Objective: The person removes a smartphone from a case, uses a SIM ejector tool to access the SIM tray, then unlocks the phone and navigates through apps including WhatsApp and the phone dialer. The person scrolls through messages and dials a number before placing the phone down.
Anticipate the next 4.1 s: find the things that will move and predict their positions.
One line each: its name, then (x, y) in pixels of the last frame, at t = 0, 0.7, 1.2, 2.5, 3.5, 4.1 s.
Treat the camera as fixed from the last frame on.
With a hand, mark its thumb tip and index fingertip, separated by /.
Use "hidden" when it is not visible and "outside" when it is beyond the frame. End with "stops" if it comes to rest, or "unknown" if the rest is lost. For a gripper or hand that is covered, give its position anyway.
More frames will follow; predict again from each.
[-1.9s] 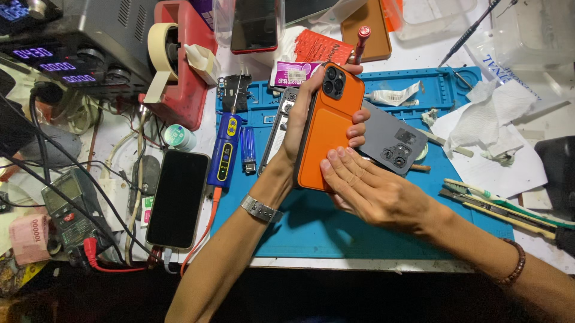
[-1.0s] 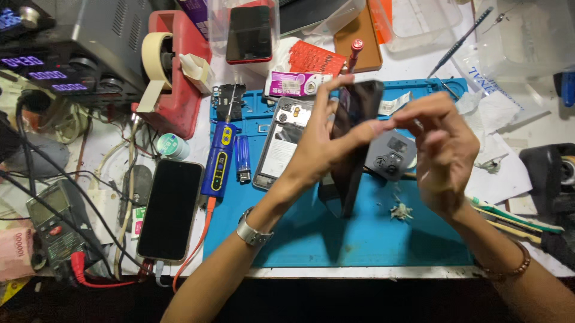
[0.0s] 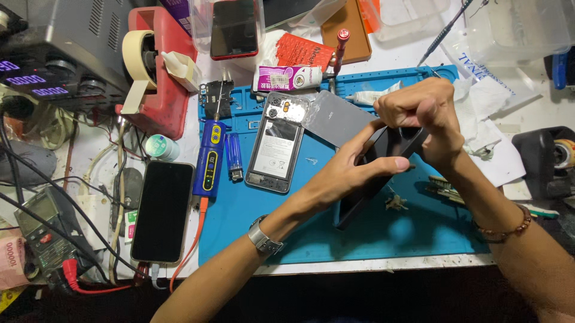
blue smartphone: (377, 170) (381, 168) (385, 164) (396, 164) (385, 162) (378, 164)
orange and black phone case: (383, 179) (384, 176) (390, 173) (410, 174) (394, 167) (382, 165)
left hand: (403, 166)/(408, 133) (405, 165)/(400, 119) (406, 182)/(394, 138) (417, 189)/(395, 146) (405, 177)/(391, 142) (389, 162)/(386, 131)
right hand: (422, 108)/(424, 128) (463, 87)/(412, 131) (483, 95)/(419, 132) (481, 83)/(424, 129) (457, 75)/(413, 117) (435, 82)/(398, 115)

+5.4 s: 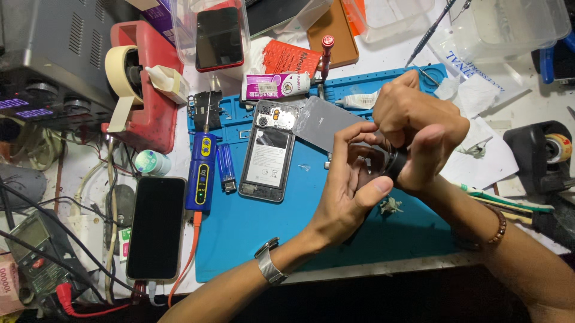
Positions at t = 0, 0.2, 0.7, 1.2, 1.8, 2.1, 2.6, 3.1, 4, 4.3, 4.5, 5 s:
blue smartphone: (376, 170) (369, 176) (366, 186) (371, 191) (378, 194) (368, 183) (320, 139) (314, 143) (308, 142) (295, 129) (293, 127) (307, 118)
orange and black phone case: (386, 174) (371, 191) (366, 192) (370, 195) (375, 196) (367, 186) (359, 138) (375, 154) (368, 174) stops
left hand: (387, 184)/(374, 132) (387, 179)/(384, 135) (374, 167)/(379, 133) (381, 168)/(381, 130) (392, 169)/(385, 129) (373, 159)/(366, 125) (314, 102)/(298, 87) (311, 102)/(289, 90) (315, 103)/(278, 97) (288, 90)/(257, 98) (282, 85)/(253, 93) (310, 102)/(273, 50)
right hand: (433, 136)/(400, 154) (412, 135)/(397, 161) (397, 129)/(389, 158) (401, 130)/(393, 157) (427, 140)/(404, 162) (363, 149)/(374, 135) (368, 107)/(365, 70) (363, 107)/(371, 106) (324, 130)/(312, 131) (321, 148)/(298, 134) (321, 161)/(297, 138) (338, 148)/(309, 117)

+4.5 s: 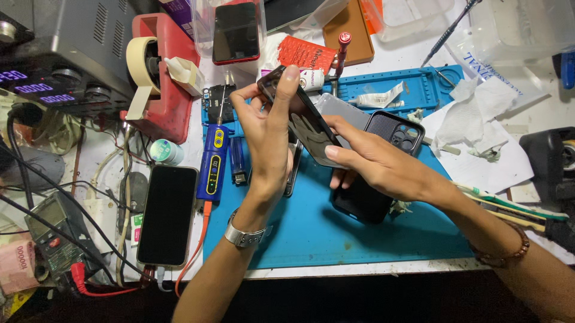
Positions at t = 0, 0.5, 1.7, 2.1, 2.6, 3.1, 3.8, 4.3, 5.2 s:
blue smartphone: (305, 118) (319, 110) (331, 109) (338, 98) (406, 26) (434, 36) (428, 48) (427, 51) (429, 58)
SIM ejector pin on a thin wire: (487, 3) (487, 3) outside outside outside outside outside outside outside
left hand: (297, 76)/(267, 84) (323, 93)/(289, 43) (328, 97)/(334, 62) (325, 59)/(357, 45) outside outside outside outside outside
right hand: (332, 153)/(308, 131) (349, 140)/(321, 110) (481, 11)/(478, 5) (504, 9)/(495, 4) (483, 45)/(491, 24) (472, 38)/(486, 25) (456, 45)/(476, 31) (456, 51)/(474, 36) (453, 52)/(472, 53)

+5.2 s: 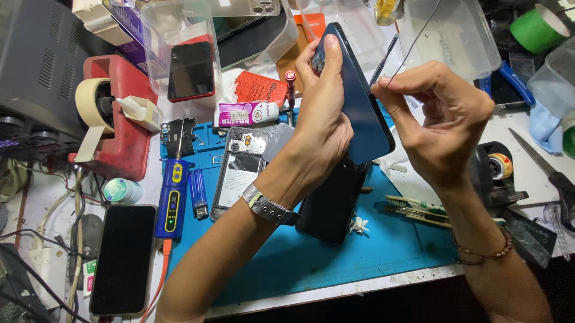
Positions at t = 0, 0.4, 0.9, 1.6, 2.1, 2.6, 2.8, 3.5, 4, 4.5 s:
blue smartphone: (359, 95) (359, 95) (362, 90) (366, 90) (362, 95) (362, 98) (365, 95) (353, 91) (318, 116) (284, 146)
SIM ejector pin on a thin wire: (411, 48) (413, 47) (419, 71) (459, 62) (426, 57) (420, 47) (432, 51) hidden hidden hidden
left hand: (327, 42)/(322, 42) (328, 40)/(323, 43) (333, 35)/(327, 36) (334, 34)/(327, 35) (329, 40)/(321, 42) (331, 42)/(323, 44) (336, 41)/(331, 42) (307, 19)/(356, 29) (267, 52)/(315, 55) (243, 86)/(291, 93)
right hand: (374, 92)/(388, 94) (375, 92)/(389, 94) (383, 84)/(394, 79) (384, 87)/(398, 80) (377, 94)/(390, 91) (379, 97)/(389, 97) (383, 94)/(395, 94) (439, 52)/(470, 22) (365, 120)/(353, 113) (342, 145)/(305, 121)

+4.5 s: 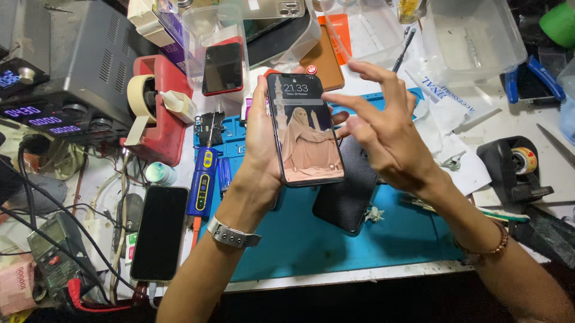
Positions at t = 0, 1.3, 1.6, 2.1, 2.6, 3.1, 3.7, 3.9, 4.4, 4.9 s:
left hand: (270, 74)/(312, 79) (269, 107)/(293, 96) (273, 115)/(301, 105) (278, 125)/(278, 112) (283, 131)/(295, 116) (283, 136)/(296, 122) (293, 138)/(293, 122) stops
right hand: (358, 124)/(325, 105) (355, 109)/(296, 120) (345, 109)/(296, 113) (336, 115)/(299, 114) (335, 122)/(310, 113) (343, 116)/(306, 111) (337, 125)/(307, 115) (336, 128)/(305, 117) stops

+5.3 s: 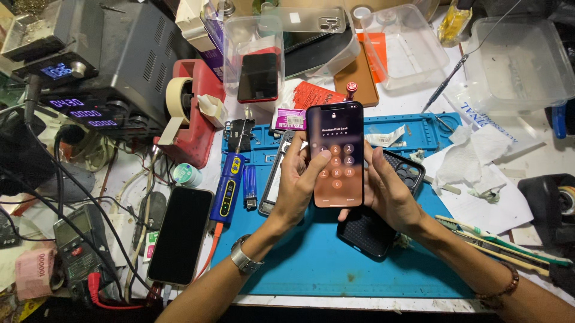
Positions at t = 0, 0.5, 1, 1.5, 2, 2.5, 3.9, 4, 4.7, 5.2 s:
blue smartphone: (336, 154) (336, 155) (335, 151) (343, 144) (347, 140) (346, 141) (351, 147) stops
left hand: (329, 154)/(328, 141) (329, 155)/(326, 141) (316, 151)/(326, 140) (294, 139)/(316, 122) (313, 149)/(316, 115) (313, 158)/(313, 116) (337, 166)/(337, 129) (337, 166)/(338, 128) (335, 167)/(335, 128) (335, 172)/(337, 130)
right hand: (377, 151)/(339, 135) (377, 152)/(337, 135) (351, 196)/(338, 136) (363, 186)/(344, 132) (363, 179)/(349, 125) (361, 179)/(350, 126) (363, 151)/(341, 138) (363, 148)/(341, 139) (364, 150)/(343, 144) (365, 150)/(344, 149)

